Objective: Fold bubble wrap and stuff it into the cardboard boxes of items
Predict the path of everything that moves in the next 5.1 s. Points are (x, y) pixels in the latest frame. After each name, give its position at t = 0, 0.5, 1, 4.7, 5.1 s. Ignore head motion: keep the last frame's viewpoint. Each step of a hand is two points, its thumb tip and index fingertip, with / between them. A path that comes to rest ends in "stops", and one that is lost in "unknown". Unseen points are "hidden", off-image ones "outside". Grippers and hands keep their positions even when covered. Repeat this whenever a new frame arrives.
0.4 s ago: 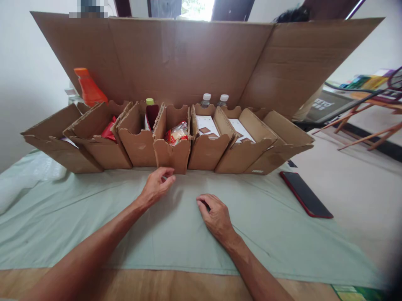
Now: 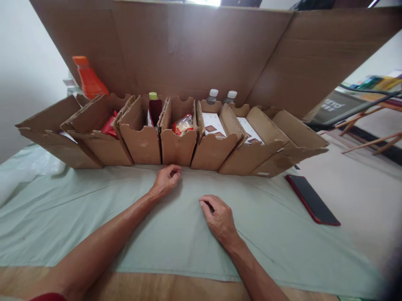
cardboard box with dark red pouch: (143, 134) (143, 134) (137, 139) (191, 166) (191, 166)
bubble wrap strip: (9, 184) (9, 184) (9, 184) (9, 184) (107, 206)
left hand: (178, 175)/(183, 171) (151, 255)/(164, 248) (142, 238)/(149, 224) (39, 216)/(41, 202) (69, 242)/(73, 221)
right hand: (203, 201)/(199, 204) (176, 173)/(176, 162) (153, 142)/(149, 146) unknown

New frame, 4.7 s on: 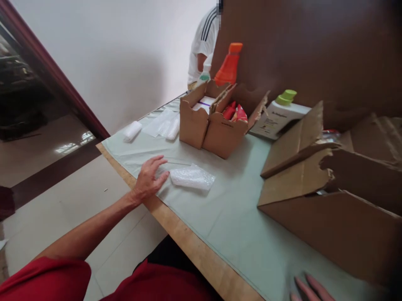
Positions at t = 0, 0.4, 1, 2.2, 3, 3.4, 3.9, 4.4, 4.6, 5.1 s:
bubble wrap strip: (191, 177) (195, 186) (195, 198) (145, 128) (149, 140) stops
bubble wrap strip: (171, 127) (171, 127) (171, 127) (171, 127) (166, 138) (245, 225) (245, 228) (263, 241) (269, 255) (286, 276)
left hand: (168, 171)/(169, 161) (179, 201)/(186, 188) (181, 220)/(187, 210) (140, 137)/(142, 134) (158, 148)/(160, 143) outside/(282, 283) (220, 213)/(220, 199) (221, 211)/(216, 193) (223, 216)/(222, 202) (237, 218)/(240, 199)

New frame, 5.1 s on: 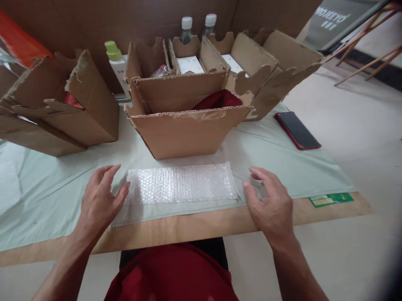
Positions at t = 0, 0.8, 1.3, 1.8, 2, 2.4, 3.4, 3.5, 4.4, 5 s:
bubble wrap strip: (181, 184) (191, 182) (187, 184) (186, 183) (180, 189) (135, 188) (130, 166) (130, 166) (131, 174) (133, 177)
left hand: (130, 181)/(126, 164) (149, 188)/(149, 169) (153, 196)/(159, 181) (138, 189)/(134, 187) (119, 180)/(119, 182) (110, 134)/(114, 133) (125, 191)/(124, 175) (125, 191)/(124, 174) (122, 198)/(124, 188) (125, 193)/(125, 184)
right hand: (245, 181)/(245, 169) (246, 179)/(245, 169) (234, 182)/(231, 171) (226, 169)/(228, 171) (226, 184)/(225, 171) (154, 229)/(141, 218) (154, 204)/(144, 195) (150, 203)/(137, 195) (146, 202)/(139, 196) (147, 201)/(140, 193)

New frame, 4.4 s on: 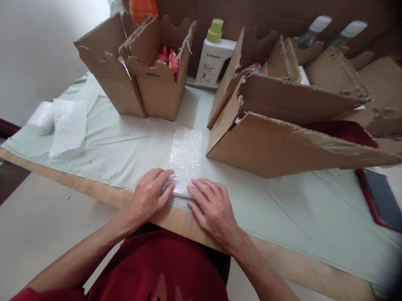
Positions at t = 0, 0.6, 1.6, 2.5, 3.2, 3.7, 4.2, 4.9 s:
cardboard box with dark red pouch: (292, 132) (292, 132) (292, 132) (292, 132) (292, 132) (292, 132) (303, 139) (294, 145)
bubble wrap strip: (185, 163) (186, 167) (182, 179) (180, 179) (204, 200) (238, 213) (255, 184) (277, 149)
left hand: (170, 182)/(174, 172) (174, 178)/(176, 169) (171, 181)/(174, 171) (173, 186)/(180, 173) (206, 213)/(206, 185) (227, 226)/(239, 191) (237, 146)/(261, 144) (231, 155)/(250, 150)
right hand: (192, 197)/(188, 188) (193, 197)/(189, 186) (198, 193)/(196, 178) (217, 181)/(226, 153) (209, 205)/(208, 186) (259, 217)/(252, 209) unknown

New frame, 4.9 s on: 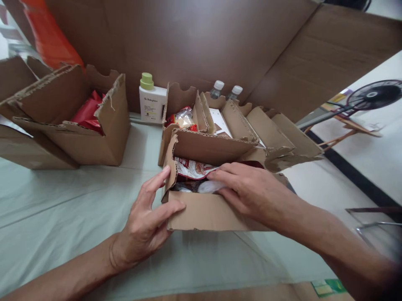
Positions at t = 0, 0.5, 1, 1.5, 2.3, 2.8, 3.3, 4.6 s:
cardboard box with dark red pouch: (220, 184) (219, 183) (214, 180) (120, 223) (149, 177) (160, 175) (152, 159) (137, 123)
bubble wrap strip: (210, 186) (198, 183) (167, 150) (131, 111) stops
left hand: (170, 210)/(184, 206) (167, 208)/(183, 197) (186, 200)/(169, 167) (92, 256)/(80, 235) (119, 195)/(120, 173) (144, 240)/(123, 182) (131, 211)/(122, 180) (151, 183)/(157, 173)
right hand: (223, 184)/(210, 181) (213, 194)/(199, 182) (238, 203)/(236, 185) (197, 269)/(198, 222) (184, 247)/(184, 222) (173, 213)/(175, 208) (163, 201)/(166, 200) (164, 204)/(157, 204)

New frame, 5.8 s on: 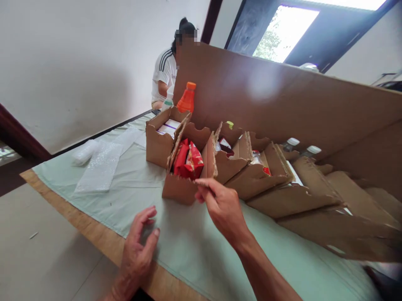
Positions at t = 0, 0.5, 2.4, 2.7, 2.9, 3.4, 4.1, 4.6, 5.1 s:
cardboard box with bright red snack bags: (188, 166) (245, 271) (289, 220) stops
bubble wrap strip: (100, 167) hidden (101, 161) (133, 182) (197, 222) (212, 256) (201, 252) stops
left hand: (159, 232)/(162, 217) (173, 267)/(170, 253) (99, 187)/(104, 183) (140, 209)/(144, 208) (204, 274)/(210, 281) outside/(225, 293) (185, 265)/(192, 248) (188, 282)/(196, 268) (193, 277)/(197, 260)
right hand: (202, 179)/(193, 180) outside/(329, 280) unknown

